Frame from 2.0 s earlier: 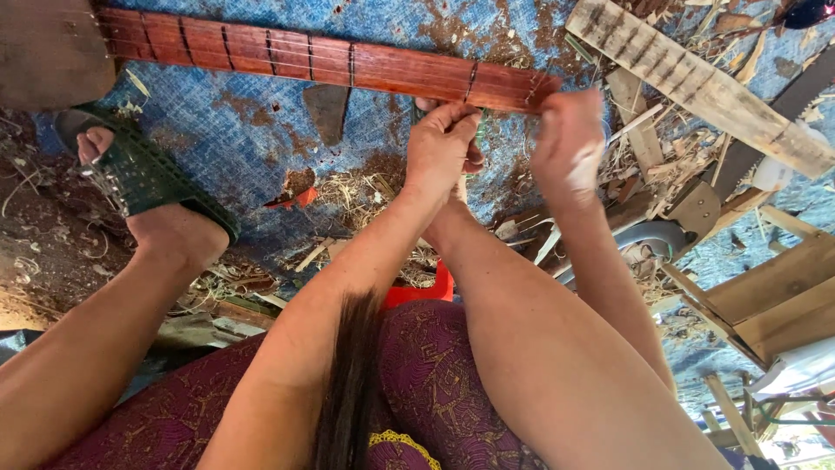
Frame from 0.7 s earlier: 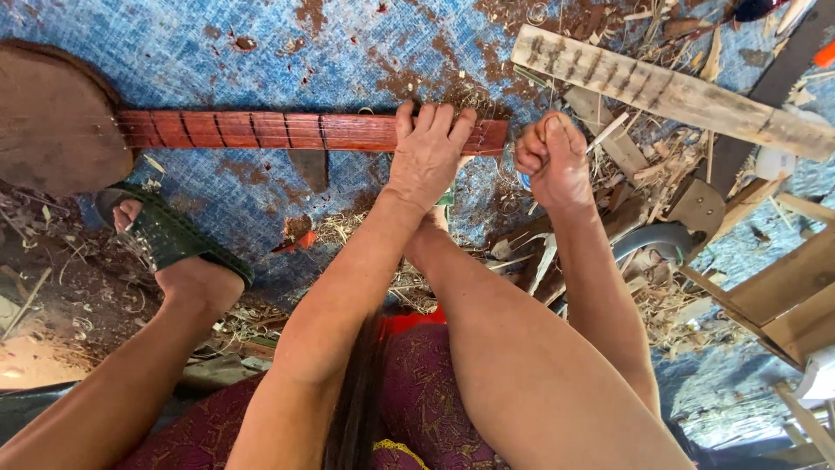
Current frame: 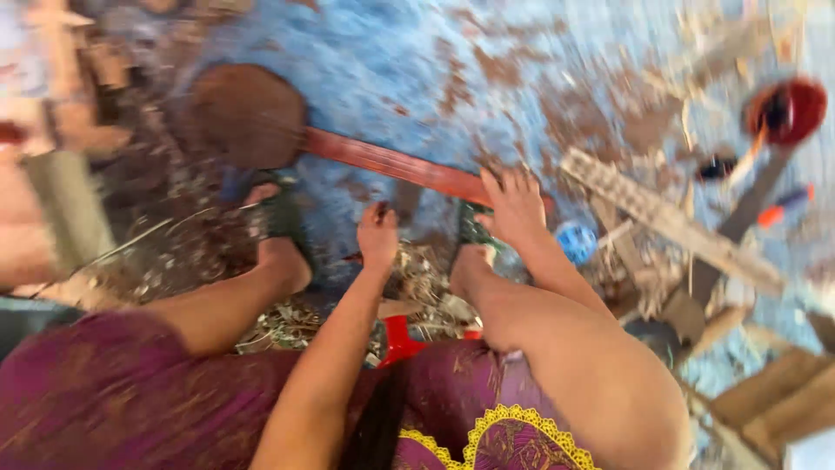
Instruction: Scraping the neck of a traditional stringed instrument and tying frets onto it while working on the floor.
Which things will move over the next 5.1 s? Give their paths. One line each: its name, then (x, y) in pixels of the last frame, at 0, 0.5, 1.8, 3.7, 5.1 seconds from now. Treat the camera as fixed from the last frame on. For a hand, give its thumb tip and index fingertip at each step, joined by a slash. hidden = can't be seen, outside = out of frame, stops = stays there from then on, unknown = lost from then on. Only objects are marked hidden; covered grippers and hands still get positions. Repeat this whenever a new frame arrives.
round-bodied wooden lute with red neck: (248, 117) (234, 126) hidden (521, 106) (450, 183)
left hand: (393, 210)/(384, 203) (257, 169)/(294, 161) unknown
right hand: (482, 220)/(486, 171) (485, 252)/(492, 220) outside (502, 179)/(488, 170) (395, 138)/(367, 123)

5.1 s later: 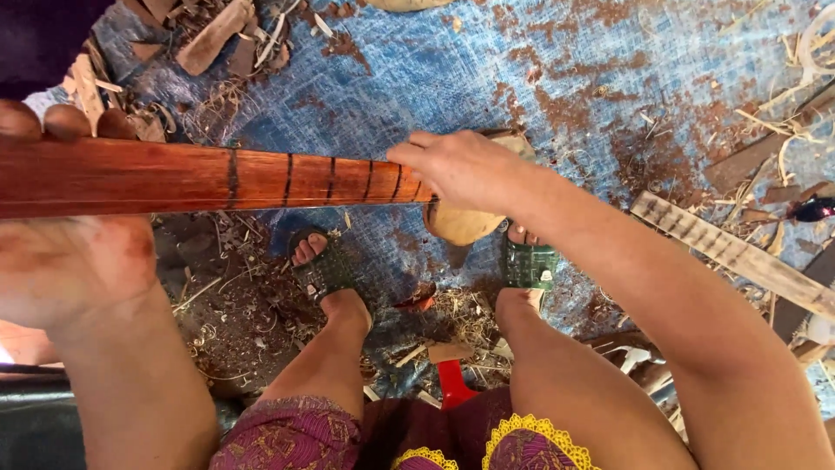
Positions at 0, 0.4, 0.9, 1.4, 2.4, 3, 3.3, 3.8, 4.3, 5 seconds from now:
round-bodied wooden lute with red neck: (472, 209) (478, 193) (467, 195) (451, 226) (465, 152) (396, 39) (345, 10) (335, 18) (430, 174) (448, 209)
left hand: outside outside outside (197, 126)/(111, 79) (6, 135)/outside (371, 62)/outside (337, 4)/outside (311, 6)/outside (379, 192)/(367, 134) (374, 246)/(353, 173)
right hand: (420, 166)/(394, 154) (409, 192)/(393, 151) (411, 189)/(387, 142) (430, 164)/(414, 139) (532, 151)/(522, 103) (521, 159)/(521, 114) (541, 171)/(540, 139) (537, 184)/(529, 158) (504, 210)/(500, 155) (539, 228)/(503, 153)

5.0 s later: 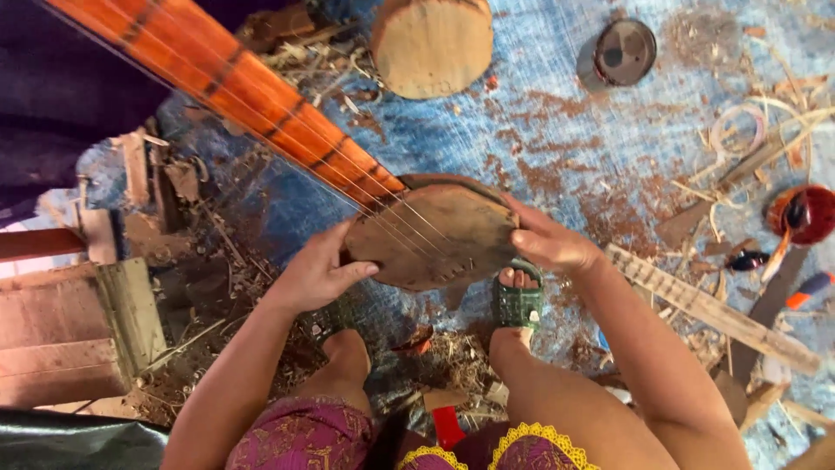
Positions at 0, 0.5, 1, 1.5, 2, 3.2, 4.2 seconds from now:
round-bodied wooden lute with red neck: (433, 235) (404, 259) (409, 250) (379, 259) (357, 251) (447, 234) (466, 219)
left hand: (375, 267)/(360, 214) (375, 292)/(355, 227) (361, 245)/(352, 223) (342, 239)/(343, 207) (326, 231)/(346, 200) (373, 235)/(389, 211) (511, 264)/(533, 215)
right hand: (499, 239)/(472, 192) (467, 260)/(463, 238) (514, 245)/(509, 170) (515, 256)/(480, 216) (510, 245)/(483, 213) (511, 231)/(515, 195) (507, 272)/(510, 244)

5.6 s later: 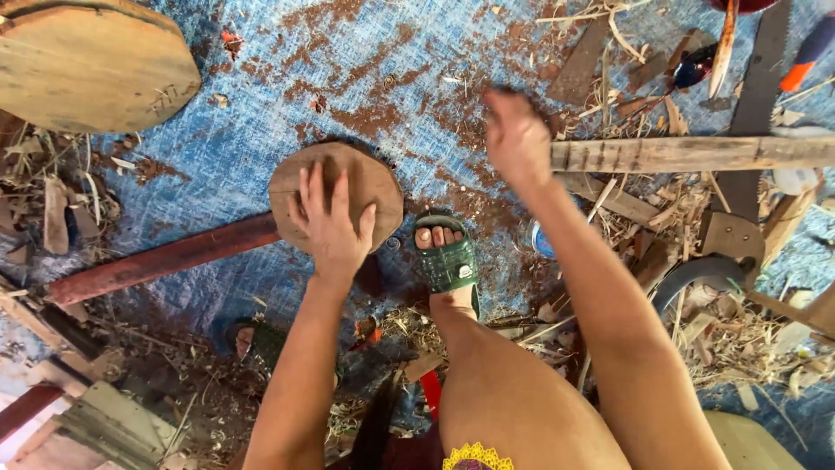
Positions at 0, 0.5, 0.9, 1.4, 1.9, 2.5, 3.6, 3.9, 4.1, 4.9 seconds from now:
left hand: (374, 203)/(345, 168) (368, 256)/(357, 233) (369, 260)/(360, 236) (367, 259)/(359, 237) (366, 259)/(358, 236) (363, 257)/(355, 235) (362, 254)/(355, 235) (361, 252)/(354, 234) (359, 252)/(354, 235) (355, 256)/(346, 235)
right hand: (498, 112)/(488, 99) (489, 96)/(475, 87) (480, 96)/(463, 96) (504, 111)/(485, 101) (485, 121)/(482, 117) (506, 122)/(500, 119) (518, 148)/(510, 140) (497, 144)/(475, 138) (514, 136)/(497, 127) (487, 99)/(481, 94)

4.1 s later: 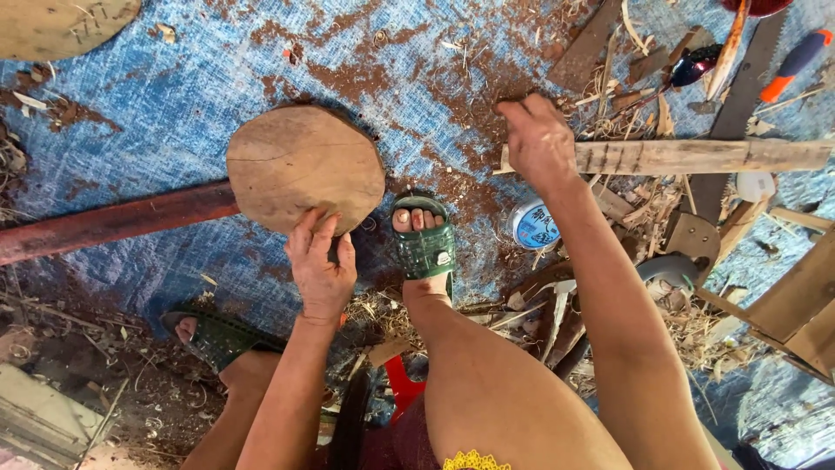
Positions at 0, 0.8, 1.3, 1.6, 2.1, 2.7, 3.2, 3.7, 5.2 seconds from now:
round-bodied wooden lute with red neck: (305, 170) (305, 170) (305, 170) (305, 170) (305, 170) (305, 170) (305, 170) (317, 171) (327, 167)
small metal nail: hidden hidden (459, 172) (419, 199) (326, 183) (377, 158) (377, 159) (351, 157) hidden
left hand: (348, 233)/(344, 214) (344, 237)/(337, 214) (392, 195)/(395, 172) (416, 203)/(416, 188) (325, 189)/(319, 185) (385, 161)/(380, 155) (384, 159)/(382, 158) (349, 157)/(348, 152) (254, 198)/(251, 202)
right hand: (518, 120)/(501, 109) (493, 76)/(488, 71) (467, 163)/(448, 145) (429, 201)/(410, 151) (450, 231)/(437, 210) (525, 331)/(517, 310) (585, 323)/(582, 309) (400, 187)/(395, 156) (395, 219)/(393, 181)

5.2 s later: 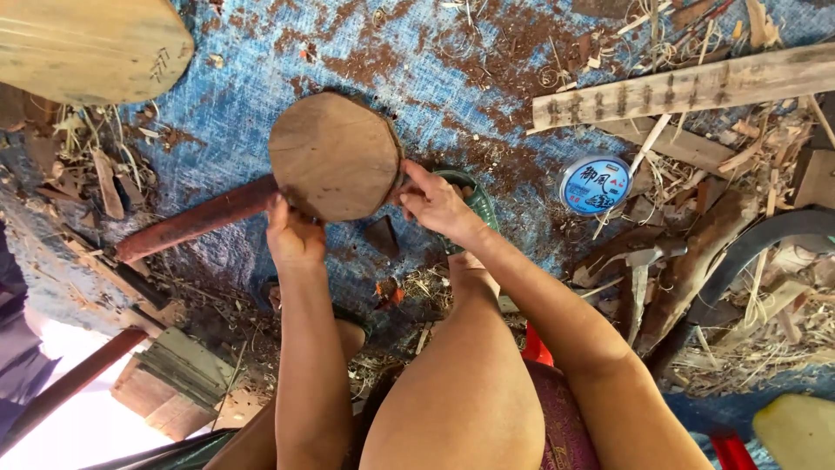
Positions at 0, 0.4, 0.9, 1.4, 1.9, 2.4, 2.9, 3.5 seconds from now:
round-bodied wooden lute with red neck: (335, 157) (307, 187) (300, 211) (327, 209) (344, 169) (351, 151) stops
claw hammer: (638, 285) (638, 285) (638, 285) (638, 285) (638, 285) (638, 285) (638, 285) (660, 272)
small metal nail: hidden hidden hidden hidden (342, 172) (386, 142) hidden hidden
left hand: (277, 194)/(276, 198) (237, 203)/(235, 209) (228, 238)/(226, 236) (282, 245)/(276, 244) (354, 168)/(346, 169) (395, 140)/(390, 142) (393, 135)/(389, 134) (422, 130)/(418, 130)
right hand: (401, 196)/(399, 159) (396, 207)/(370, 185) (388, 234)/(370, 177) (382, 214)/(388, 176) (416, 161)/(412, 132) (462, 190)/(454, 166) (686, 269)/(702, 242) (632, 281)/(656, 275)

